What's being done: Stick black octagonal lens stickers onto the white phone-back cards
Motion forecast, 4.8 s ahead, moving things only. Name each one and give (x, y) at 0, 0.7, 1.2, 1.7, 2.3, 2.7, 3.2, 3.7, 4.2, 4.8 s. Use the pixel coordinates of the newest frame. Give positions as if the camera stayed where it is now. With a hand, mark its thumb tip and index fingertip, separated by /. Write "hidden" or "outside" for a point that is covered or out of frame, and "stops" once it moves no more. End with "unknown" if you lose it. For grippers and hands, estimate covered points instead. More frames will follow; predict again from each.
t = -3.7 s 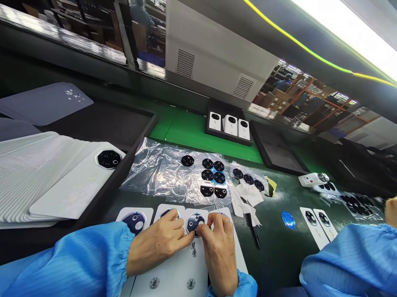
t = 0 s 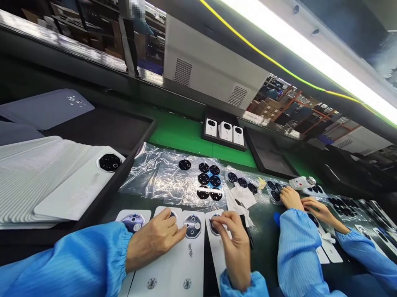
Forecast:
left hand: (180, 225)/(185, 227) (209, 256)/(218, 238) (210, 253)/(213, 240) (210, 240)/(218, 233) (207, 235)/(217, 233) (206, 237)/(216, 232) (203, 237)/(215, 232) (202, 235)/(217, 231) (204, 234)/(215, 231) (208, 235)/(217, 232)
right hand: (214, 220)/(207, 224) (245, 248)/(236, 245) (238, 259)/(231, 252) (241, 240)/(237, 243) (230, 228)/(224, 230) (227, 226)/(220, 230) (225, 224)/(221, 229) (223, 227)/(220, 232) (222, 226)/(220, 230) (229, 227)/(224, 230)

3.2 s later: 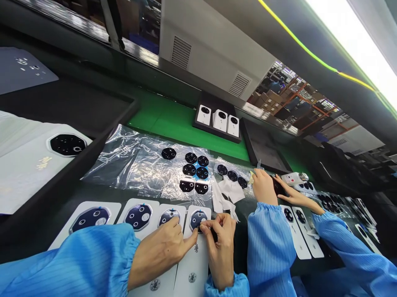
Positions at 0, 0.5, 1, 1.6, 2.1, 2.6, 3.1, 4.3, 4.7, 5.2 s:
left hand: (180, 233)/(195, 228) (178, 232)/(196, 227) (181, 231)/(195, 227) (183, 233)/(196, 228) (181, 231)/(195, 226) (182, 232)/(196, 227) (182, 232)/(196, 228) (184, 230)/(196, 229) (184, 225)/(194, 222) (179, 223)/(193, 222)
right hand: (206, 221)/(201, 225) (204, 223)/(200, 228) (203, 222)/(200, 227) (210, 224)/(204, 227) (244, 236)/(242, 238) (296, 246)/(287, 246) (299, 244)/(289, 246) (222, 235)/(218, 242) (222, 231)/(213, 237) (209, 222)/(205, 226)

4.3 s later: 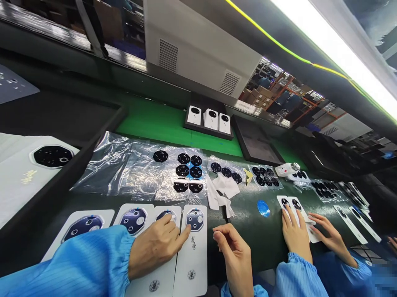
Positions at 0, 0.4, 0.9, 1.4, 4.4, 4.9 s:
left hand: (178, 228)/(191, 226) (178, 223)/(189, 219) (173, 222)/(188, 220) (174, 222)/(187, 219) unknown
right hand: (216, 228)/(213, 236) (216, 225)/(207, 231) (203, 218)/(199, 222) (199, 213)/(190, 217) (195, 151)/(199, 146) (197, 166)/(196, 156)

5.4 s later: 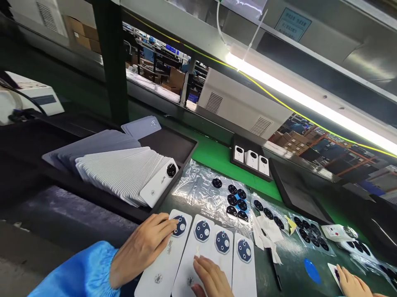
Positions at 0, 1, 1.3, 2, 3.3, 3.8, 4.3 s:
blue protective film: (179, 225) (179, 225) (179, 225) (178, 226) (179, 228) (154, 278) (171, 279)
left hand: (168, 232)/(179, 228) (177, 216)/(185, 220) (181, 211)/(187, 215) (183, 210)/(187, 218) (179, 213)/(185, 223) (158, 254)/(164, 261) (197, 226)/(207, 235)
right hand: (188, 284)/(185, 263) (189, 259)/(177, 258) (187, 257)/(175, 257) (182, 255)/(170, 251) (186, 250)/(175, 249) (175, 260)/(172, 252) (217, 266)/(205, 259)

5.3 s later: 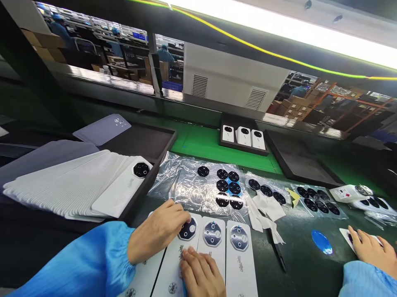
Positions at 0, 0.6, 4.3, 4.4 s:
left hand: (179, 217)/(187, 226) (187, 211)/(190, 218) (209, 233)/(216, 247) (212, 228)/(218, 242)

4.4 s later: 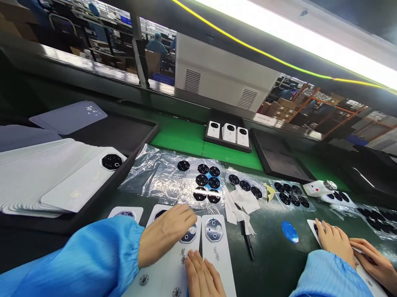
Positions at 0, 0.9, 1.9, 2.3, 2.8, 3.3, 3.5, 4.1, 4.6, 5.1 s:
blue protective film: hidden (181, 295) (216, 287) (218, 294) (219, 294) (220, 296) outside (220, 296) (217, 296) outside
blue protective film: (189, 233) (190, 233) (210, 277) hidden hidden hidden hidden hidden hidden hidden
blue protective film: (213, 230) (213, 230) (213, 230) (213, 230) (213, 230) (213, 230) (213, 230) (212, 231) (207, 265) outside
left hand: (182, 220)/(187, 234) (183, 220)/(190, 232) (204, 252)/(215, 261) (209, 235)/(211, 235) (207, 235)/(215, 240) (208, 227)/(211, 238) (212, 220)/(215, 228) (214, 214)/(216, 224) (216, 234)/(218, 246) outside

